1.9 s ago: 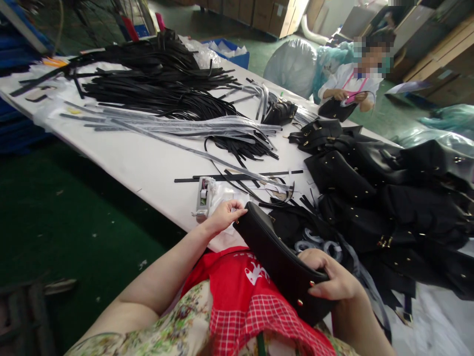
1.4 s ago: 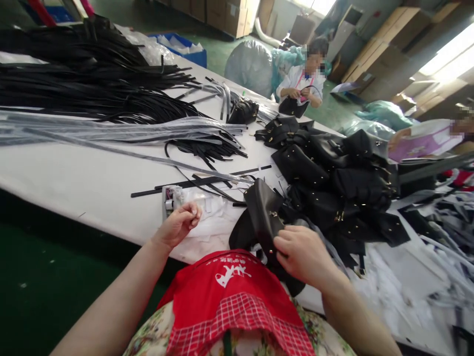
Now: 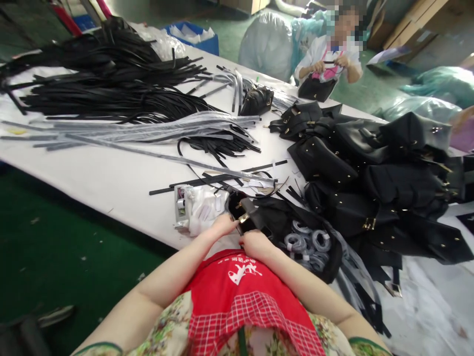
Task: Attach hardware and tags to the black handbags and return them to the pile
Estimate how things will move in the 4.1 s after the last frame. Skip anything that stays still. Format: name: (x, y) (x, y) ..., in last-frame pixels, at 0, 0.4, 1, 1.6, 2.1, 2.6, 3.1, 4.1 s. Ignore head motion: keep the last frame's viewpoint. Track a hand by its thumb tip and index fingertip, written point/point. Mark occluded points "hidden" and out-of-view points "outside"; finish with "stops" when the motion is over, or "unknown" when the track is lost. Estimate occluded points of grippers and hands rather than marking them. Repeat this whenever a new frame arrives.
black handbag with gold clasp: (256, 218) (252, 216) (259, 216) (249, 231) (251, 236) (251, 233) (248, 231) (249, 229)
left hand: (241, 220)/(234, 225) (236, 225)/(233, 230) (242, 209)/(241, 215) (231, 235)/(225, 242) (228, 231)/(227, 239) (227, 236)/(223, 240) (226, 235)/(219, 238) (224, 235)/(219, 238)
right hand: (243, 244)/(241, 247) (260, 201)/(257, 201) (266, 212)/(262, 223) (238, 235)/(234, 233) (234, 231)/(236, 231) (234, 236)/(240, 236) (234, 234)/(238, 235) (229, 236)/(229, 234)

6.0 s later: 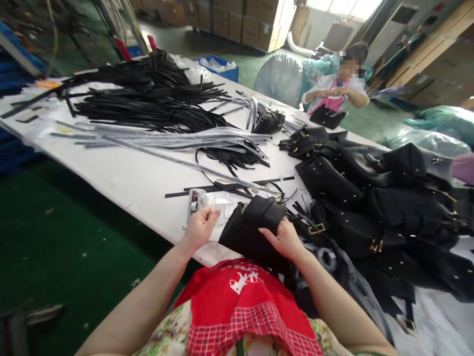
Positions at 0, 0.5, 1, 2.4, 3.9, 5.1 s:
black handbag with gold clasp: (253, 232) (269, 242) stops
left hand: (220, 212)/(211, 223) (265, 235)/(248, 244) (258, 228)/(255, 236) (262, 262)/(255, 269) (258, 239)/(247, 240) (260, 273)/(253, 281)
right hand: (260, 229)/(262, 231) (275, 245)/(270, 245) (268, 256)/(263, 261) (258, 264)/(268, 285) (260, 262)/(268, 279) (262, 262)/(268, 283)

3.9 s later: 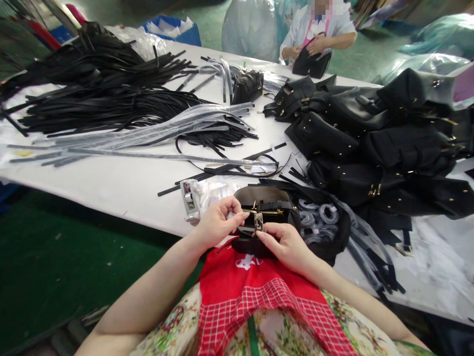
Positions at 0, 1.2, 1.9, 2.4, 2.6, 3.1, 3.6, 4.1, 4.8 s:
black handbag with gold clasp: (265, 213) (266, 214) (266, 217) (260, 225) (258, 224) (260, 222) (261, 220) (252, 212) (248, 218)
left hand: (250, 214)/(241, 218) (257, 245)/(253, 254) (241, 219)/(230, 226) (245, 230)/(251, 229) (247, 241)/(254, 240) (242, 238)/(240, 243) (244, 212)/(244, 220) (252, 219)/(243, 222) (252, 225)/(258, 225)
right hand: (258, 234)/(269, 248) (260, 234)/(270, 251) (258, 230)/(272, 247) (250, 244)/(256, 256) (248, 245)/(252, 257) (248, 248)/(248, 260) (247, 247)/(253, 255) (250, 229)/(246, 229) (259, 227)/(256, 223)

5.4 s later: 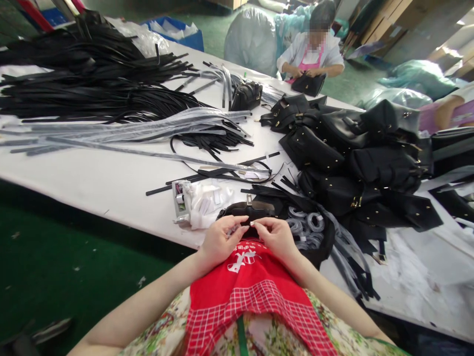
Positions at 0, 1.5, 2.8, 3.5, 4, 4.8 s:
black handbag with gold clasp: (249, 218) hidden (393, 129) stops
black handbag with gold studs: (246, 96) (246, 96) (246, 96) (246, 96) (248, 99) (278, 174)
left hand: (247, 230)/(250, 220) (217, 199)/(219, 199) (218, 213)/(218, 213) (175, 159)/(178, 163) (181, 164)/(183, 167) (197, 149)/(203, 151)

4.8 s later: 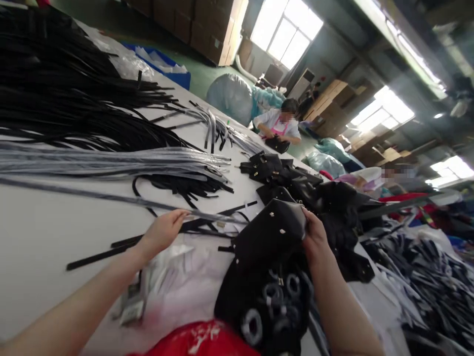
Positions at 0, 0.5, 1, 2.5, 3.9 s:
black handbag with gold studs: (268, 242) (278, 316) (277, 323) (271, 304) (275, 298)
left hand: (187, 218)/(191, 218) (292, 340)/(290, 325) outside/(293, 351) (287, 344)/(285, 342) (225, 324)/(224, 316)
right hand: (300, 211)/(299, 209) (309, 288)/(305, 283) (310, 298)/(309, 295) (317, 295)/(315, 288) unknown

